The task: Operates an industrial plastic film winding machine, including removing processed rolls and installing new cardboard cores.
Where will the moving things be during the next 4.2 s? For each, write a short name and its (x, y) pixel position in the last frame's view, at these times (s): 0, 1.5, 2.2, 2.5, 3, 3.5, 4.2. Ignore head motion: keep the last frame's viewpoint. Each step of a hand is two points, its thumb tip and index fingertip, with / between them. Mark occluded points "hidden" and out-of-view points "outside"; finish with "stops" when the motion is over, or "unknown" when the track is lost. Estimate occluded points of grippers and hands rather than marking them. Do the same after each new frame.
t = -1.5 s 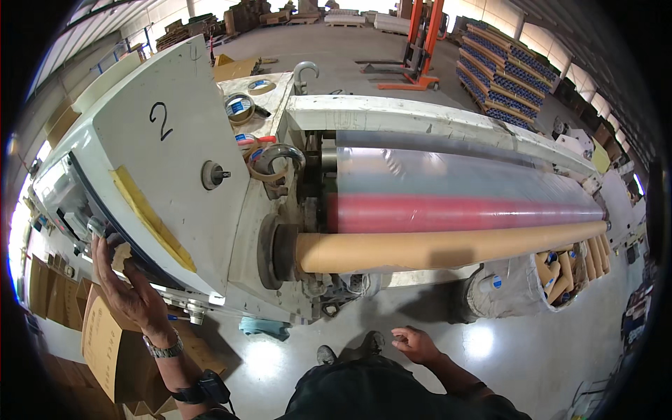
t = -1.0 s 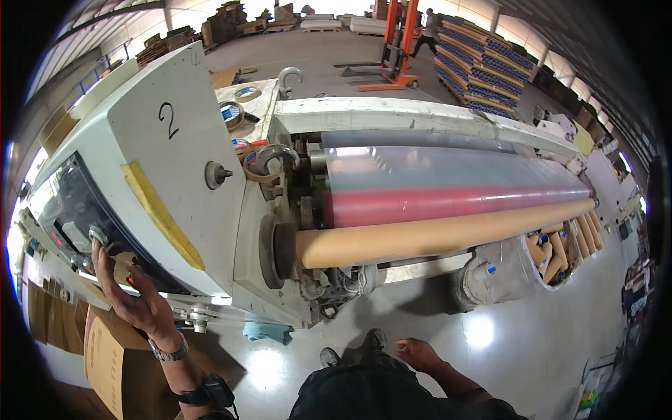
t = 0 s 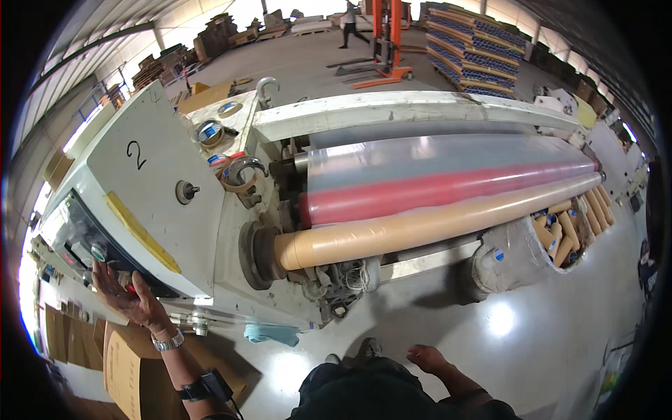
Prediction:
left hand: (129, 272)/(94, 271) (130, 277)/(100, 273) (136, 277)/(103, 272) (135, 278)/(103, 275) (131, 280)/(99, 275) (147, 279)/(112, 273) (128, 293)/(95, 292)
right hand: (408, 357)/(411, 353) (404, 387)/(403, 389) (416, 387)/(413, 388) (415, 389)/(413, 390) (412, 385)/(410, 385) (402, 362)/(402, 360) (401, 368)/(401, 366)

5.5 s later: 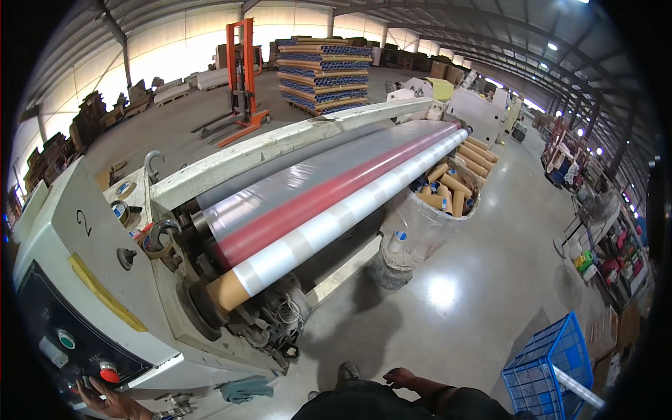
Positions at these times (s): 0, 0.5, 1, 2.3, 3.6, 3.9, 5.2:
small grey control knob: hidden hidden (89, 385) (99, 377) (102, 375) (86, 390) hidden

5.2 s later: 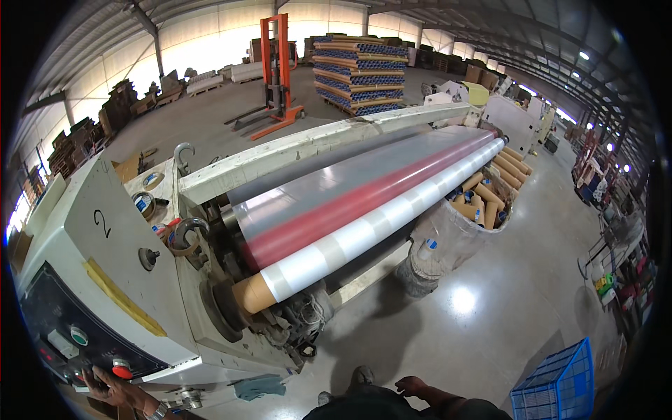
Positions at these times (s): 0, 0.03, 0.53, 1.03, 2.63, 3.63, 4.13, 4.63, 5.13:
left hand: (93, 369)/(84, 367) (93, 369)/(84, 367) (108, 394)/(98, 393) outside outside outside (305, 419)/(299, 419) outside outside/(295, 419)
right hand: (402, 395)/(394, 385) (402, 395)/(394, 385) (399, 386)/(394, 381) (412, 370)/(409, 367) (410, 369)/(408, 370) (418, 365)/(415, 367) (418, 366)/(416, 368) (418, 366)/(416, 370) (418, 378)/(411, 370)

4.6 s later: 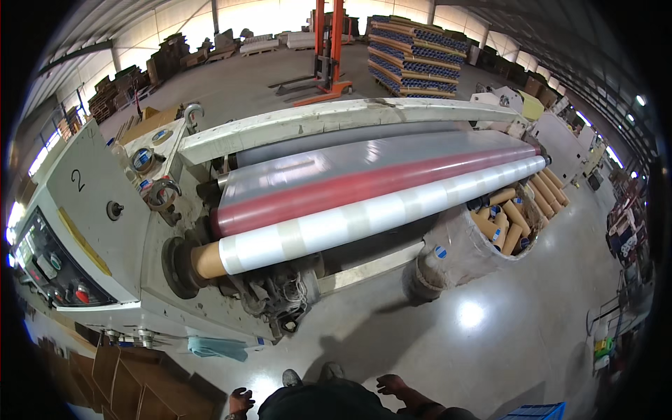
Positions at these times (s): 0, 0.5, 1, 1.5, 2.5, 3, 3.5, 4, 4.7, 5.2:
left hand: (250, 391)/(247, 390) (247, 392)/(245, 388) (248, 389)/(245, 386) (249, 391)/(246, 388) (138, 376)/(132, 371) (128, 345)/(115, 335) (121, 344)/(119, 340) (116, 339)/(116, 336) stops
right hand: (379, 379)/(377, 381) (377, 389)/(374, 378) (379, 384)/(377, 380) (378, 388)/(377, 380) (320, 358)/(320, 354) (163, 359)/(154, 342) (139, 358)/(134, 349) (126, 349)/(131, 348) stops

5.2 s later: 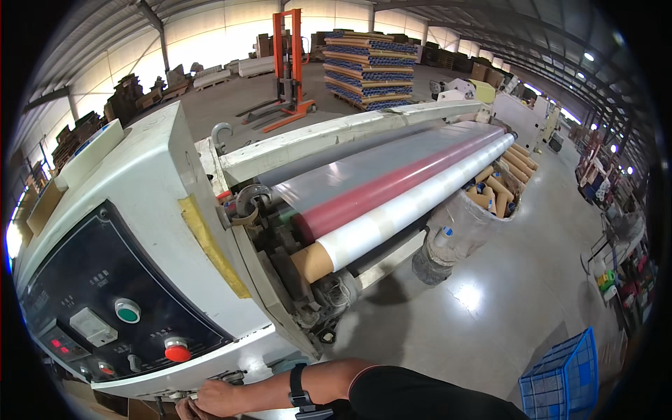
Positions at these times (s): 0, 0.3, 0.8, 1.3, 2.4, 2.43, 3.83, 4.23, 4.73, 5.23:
cardboard core wound with plastic film: (412, 204) (412, 204) (412, 204) (412, 204) (412, 204) (412, 204) (440, 201) (422, 211) (402, 236) (427, 262)
thin metal knife: hidden hidden hidden hidden hidden hidden (399, 117) (406, 116) (342, 216) hidden
left hand: (189, 400)/(188, 399) (189, 401)/(189, 399) (190, 401)/(190, 398) (190, 401)/(190, 398) (152, 414)/(149, 410) (152, 415)/(149, 412) (397, 237)/(381, 211) (398, 221)/(376, 204) (308, 237)/(302, 234) (311, 237)/(306, 232)
right hand: (209, 407)/(210, 405) (209, 406)/(215, 405) (209, 406)/(215, 405) (210, 406)/(215, 404) (262, 393)/(254, 387) (263, 391)/(254, 385) (411, 115)/(410, 121) (413, 115)/(415, 120) (352, 207)/(345, 210) (325, 241)/(320, 246)

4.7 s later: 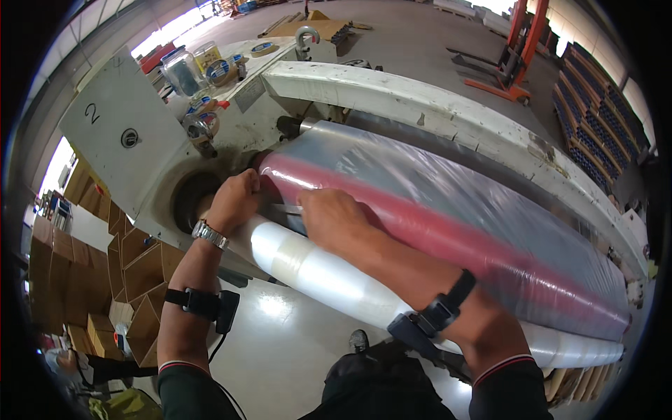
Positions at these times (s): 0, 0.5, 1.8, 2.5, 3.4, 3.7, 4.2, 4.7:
cardboard core wound with plastic film: (368, 301) (439, 337) (439, 337) (439, 337) (552, 339) (584, 337) (592, 334) (616, 344)
thin metal knife: (288, 209) hidden (632, 288) hidden hidden hidden hidden hidden
left hand: (256, 195)/(253, 188) (264, 198)/(266, 189) (473, 281)/(476, 267) (468, 297)/(470, 277) (387, 322)/(378, 297) (507, 325)/(492, 300) (501, 308)/(483, 290) (605, 352)/(602, 342)
right hand: (310, 212)/(308, 207) (267, 214)/(266, 213) (633, 302)/(632, 300) (577, 273)/(568, 270) (554, 370)/(574, 338) (596, 356)/(613, 340) unknown

